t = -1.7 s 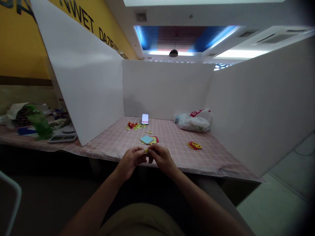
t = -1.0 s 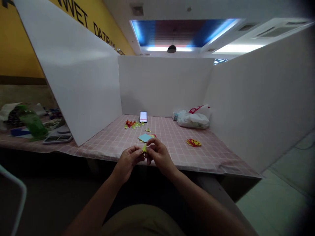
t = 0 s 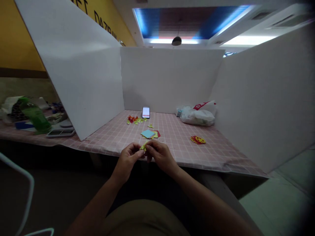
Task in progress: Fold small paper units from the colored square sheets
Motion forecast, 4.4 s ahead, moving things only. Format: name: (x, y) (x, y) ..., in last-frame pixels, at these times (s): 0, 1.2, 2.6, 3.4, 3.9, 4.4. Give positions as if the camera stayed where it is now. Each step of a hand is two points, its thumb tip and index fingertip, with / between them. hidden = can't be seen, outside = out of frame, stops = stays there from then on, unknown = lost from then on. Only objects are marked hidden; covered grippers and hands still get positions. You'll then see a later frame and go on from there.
right hand: (146, 146)/(145, 151) (145, 150)/(143, 153) (145, 151)/(144, 153) (147, 152)/(144, 153) (147, 152)/(145, 154) (148, 150)/(147, 153)

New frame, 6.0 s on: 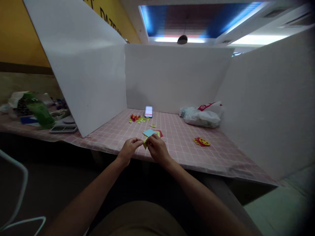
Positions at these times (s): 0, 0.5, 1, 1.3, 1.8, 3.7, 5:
small yellow folded paper unit: (145, 144) (144, 141) (143, 139) (143, 138) (144, 138) (133, 131) (133, 131)
light blue paper sheet: (149, 132) (149, 132) (149, 132) (149, 132) (149, 132) (149, 134) (149, 139)
stack of colored square sheets: (152, 133) (152, 133) (152, 133) (152, 133) (152, 133) (150, 136) (149, 140)
left hand: (145, 142)/(145, 144) (145, 140)/(144, 142) (143, 138)/(142, 140) (143, 139)/(141, 141) (143, 139)/(142, 138) unknown
right hand: (148, 142)/(147, 146) (147, 139)/(145, 142) (144, 138)/(143, 140) (145, 138)/(143, 140) (146, 138)/(145, 140) (151, 139)/(150, 132) (147, 142)/(148, 138)

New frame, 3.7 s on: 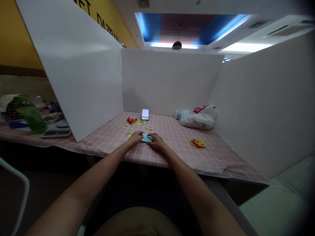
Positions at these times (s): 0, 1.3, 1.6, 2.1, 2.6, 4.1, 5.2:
right hand: (148, 142)/(147, 136) (144, 146)/(145, 141) (145, 146)/(145, 143) (146, 146)/(146, 145) (144, 147)/(144, 144) (148, 144)/(148, 144) (151, 142)/(149, 142)

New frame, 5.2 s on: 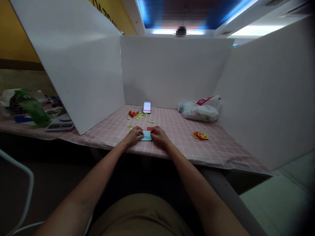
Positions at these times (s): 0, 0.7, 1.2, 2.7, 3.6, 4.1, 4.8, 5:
left hand: (143, 136)/(144, 137) (143, 136)/(145, 136) (143, 136)/(144, 135) (143, 130)/(142, 132) (141, 132)/(143, 131) (143, 131)/(143, 129) stops
right hand: (153, 135)/(151, 134) (152, 135)/(149, 133) (150, 137)/(149, 134) (147, 131)/(147, 134) (150, 133)/(149, 132) (150, 134)/(150, 133) (148, 131)/(150, 129) (150, 129)/(152, 127)

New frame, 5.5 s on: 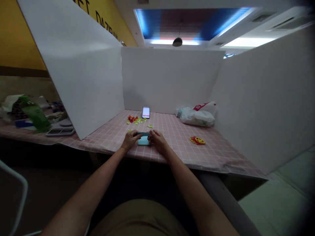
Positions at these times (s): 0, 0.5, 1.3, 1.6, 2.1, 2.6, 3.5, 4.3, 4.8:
light blue paper sheet: (144, 134) (141, 138) (141, 145) (140, 146) (139, 149) (137, 153) stops
left hand: (143, 135)/(142, 137) (142, 138)/(140, 142) (135, 147)/(138, 152) (134, 148)/(136, 154) (133, 151)/(135, 156) (135, 154)/(132, 161) (135, 155)/(132, 162) (135, 155)/(131, 162) (136, 156)/(133, 164)
right hand: (149, 131)/(149, 134) (146, 137)/(147, 141) (144, 147)/(146, 153) (143, 148)/(144, 154) (141, 150)/(142, 154) (139, 152)/(141, 156) (139, 154)/(141, 157) (140, 152)/(141, 158) (137, 156)/(141, 159)

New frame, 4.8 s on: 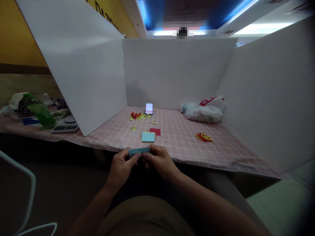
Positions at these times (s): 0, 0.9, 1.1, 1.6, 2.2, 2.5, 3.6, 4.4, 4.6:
left hand: (140, 154)/(137, 162) (138, 152)/(135, 161) (138, 153)/(136, 161) (137, 152)/(134, 160) (138, 153)/(135, 161) (135, 150)/(133, 161) (138, 150)/(139, 153) (145, 152)/(145, 158) (144, 151)/(144, 155)
right hand: (141, 153)/(145, 157) (144, 151)/(145, 157) (143, 153)/(144, 156) (145, 149)/(144, 154) (145, 149)/(144, 153) (145, 152)/(145, 153) (148, 143)/(145, 146) (146, 150)/(150, 155) (148, 146)/(148, 151)

